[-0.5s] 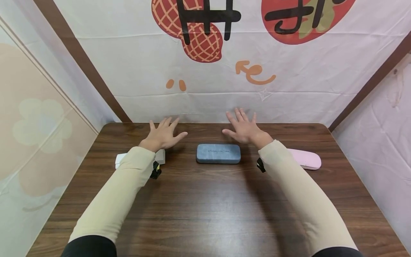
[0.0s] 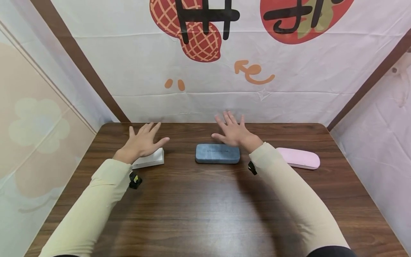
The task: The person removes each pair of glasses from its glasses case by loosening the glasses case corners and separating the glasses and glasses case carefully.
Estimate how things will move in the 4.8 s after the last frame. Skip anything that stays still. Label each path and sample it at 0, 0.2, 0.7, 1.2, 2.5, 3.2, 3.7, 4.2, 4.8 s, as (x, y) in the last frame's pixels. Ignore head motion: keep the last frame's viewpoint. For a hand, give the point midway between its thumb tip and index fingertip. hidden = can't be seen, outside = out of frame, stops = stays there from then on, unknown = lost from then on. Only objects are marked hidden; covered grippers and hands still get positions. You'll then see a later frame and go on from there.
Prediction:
white glasses case: (143, 159) (143, 159) (143, 159) (143, 159) (145, 157) (145, 158) (147, 159) (149, 160) (157, 164)
right hand: (206, 124) (200, 126) (182, 133) (168, 142) (152, 158) (153, 156) (155, 158) (158, 159) (166, 163)

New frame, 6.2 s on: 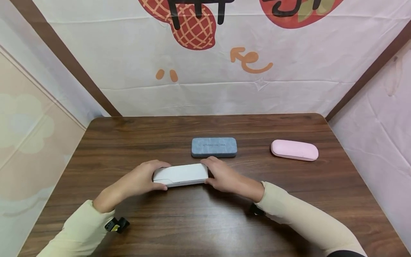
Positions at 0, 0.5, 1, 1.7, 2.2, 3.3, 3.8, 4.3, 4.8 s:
white glasses case: (181, 175) (199, 173) (211, 175) (217, 177) stops
left hand: (162, 177) (179, 175) (191, 176) (198, 178) stops
right hand: (194, 171) (210, 170) (222, 173) (229, 176) stops

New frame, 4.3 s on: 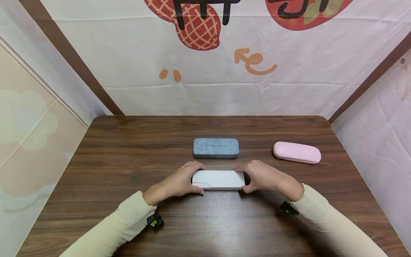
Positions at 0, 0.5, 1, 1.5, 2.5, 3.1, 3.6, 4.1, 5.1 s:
white glasses case: (218, 180) (218, 179) (218, 179) (218, 178) (222, 172) (220, 176) stops
left hand: (198, 181) (199, 180) (198, 179) (197, 178) (199, 170) (196, 174) stops
right hand: (229, 180) (229, 178) (229, 173) (229, 170) (234, 159) (232, 163) (232, 162) stops

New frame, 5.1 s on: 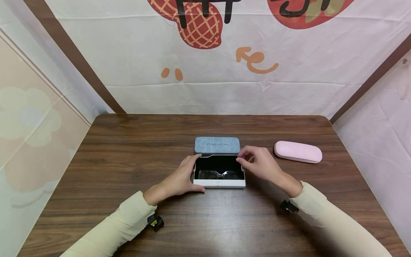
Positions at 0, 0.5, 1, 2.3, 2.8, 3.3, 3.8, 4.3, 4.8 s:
tortoiseshell sunglasses: (221, 175) (221, 175) (221, 175) (218, 173) (217, 172) (217, 170) (217, 168) (217, 166) (219, 168)
right hand: (229, 159) (217, 168) (213, 172) (212, 175) (212, 174) (213, 173) (212, 170) (211, 168) (213, 170)

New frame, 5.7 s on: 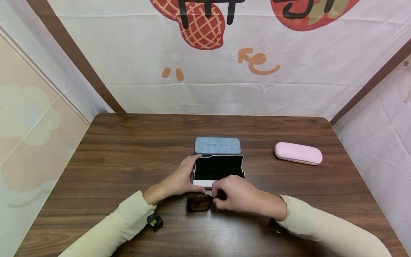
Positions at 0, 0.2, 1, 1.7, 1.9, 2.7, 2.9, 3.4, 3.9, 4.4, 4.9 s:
tortoiseshell sunglasses: (211, 201) (209, 205) (200, 213) (196, 214) stops
right hand: (208, 200) (205, 205) (195, 214) (190, 213) (190, 213) (190, 212) (191, 211) (199, 207) (190, 203) (190, 189) (193, 182)

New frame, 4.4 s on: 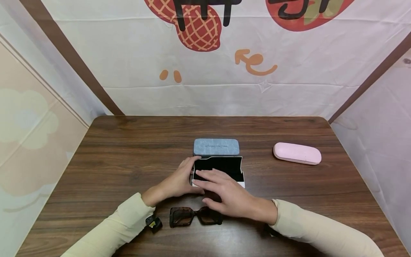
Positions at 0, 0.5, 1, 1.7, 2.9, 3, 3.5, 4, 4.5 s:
white glasses case: (218, 171) (218, 173) (218, 174) (219, 175) (218, 176) (218, 176) (218, 178) stops
left hand: (195, 173) (196, 173) (196, 173) (196, 175) (195, 178) (195, 178) (196, 179) (196, 181) (195, 183)
right hand: (190, 191) (193, 183) (204, 170) (217, 163) (221, 163) (220, 163) (221, 170) (220, 176) (220, 177)

